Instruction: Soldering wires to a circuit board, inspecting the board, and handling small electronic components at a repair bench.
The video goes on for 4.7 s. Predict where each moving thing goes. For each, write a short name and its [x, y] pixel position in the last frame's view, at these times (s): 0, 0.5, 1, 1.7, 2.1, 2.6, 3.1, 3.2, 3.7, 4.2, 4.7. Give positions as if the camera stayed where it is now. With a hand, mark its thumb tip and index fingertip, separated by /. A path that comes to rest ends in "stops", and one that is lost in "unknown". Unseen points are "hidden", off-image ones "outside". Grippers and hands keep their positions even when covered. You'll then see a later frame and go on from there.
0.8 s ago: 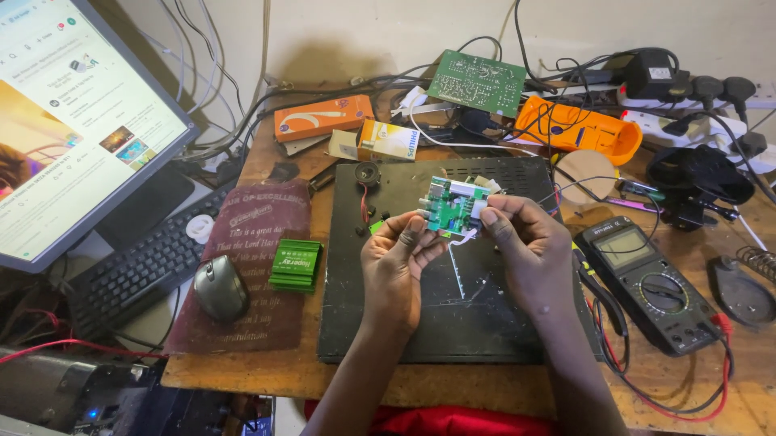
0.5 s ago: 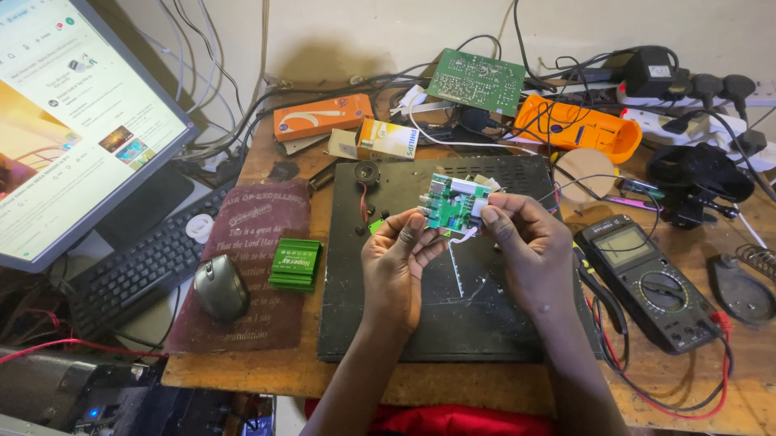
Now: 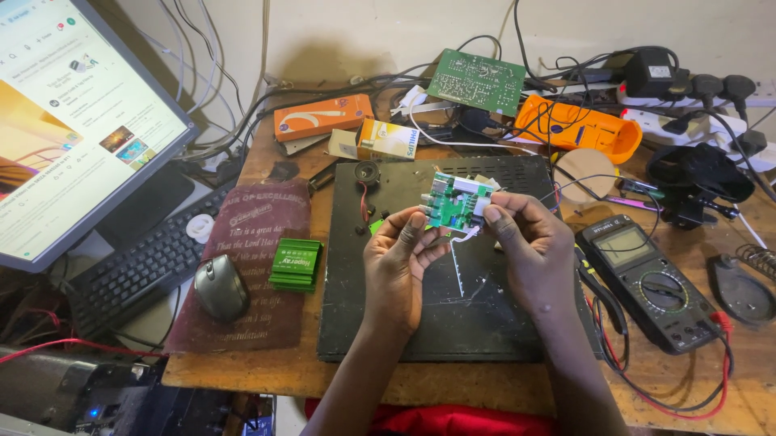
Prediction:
small green circuit board with white wire: [456, 203] [457, 203] [457, 204] [456, 204] [457, 205] [454, 206] [453, 207] [454, 207] [455, 206] [458, 210] [469, 220]
left hand: [418, 215]/[422, 212] [417, 216]/[423, 214] [419, 217]/[424, 214] [418, 217]/[423, 214] [418, 215]/[423, 218] [431, 222]/[425, 209] [440, 228]/[429, 206] [439, 228]/[429, 206] [437, 226]/[429, 204] [445, 230]/[433, 205] [420, 220]/[422, 192]
right hand: [494, 207]/[491, 201] [493, 208]/[491, 200] [494, 208]/[491, 203] [495, 209]/[492, 203] [495, 210]/[492, 203] [493, 213]/[489, 204] [495, 215]/[489, 203] [495, 215]/[490, 203] [496, 213]/[491, 202] [489, 213]/[490, 189] [500, 225]/[494, 199]

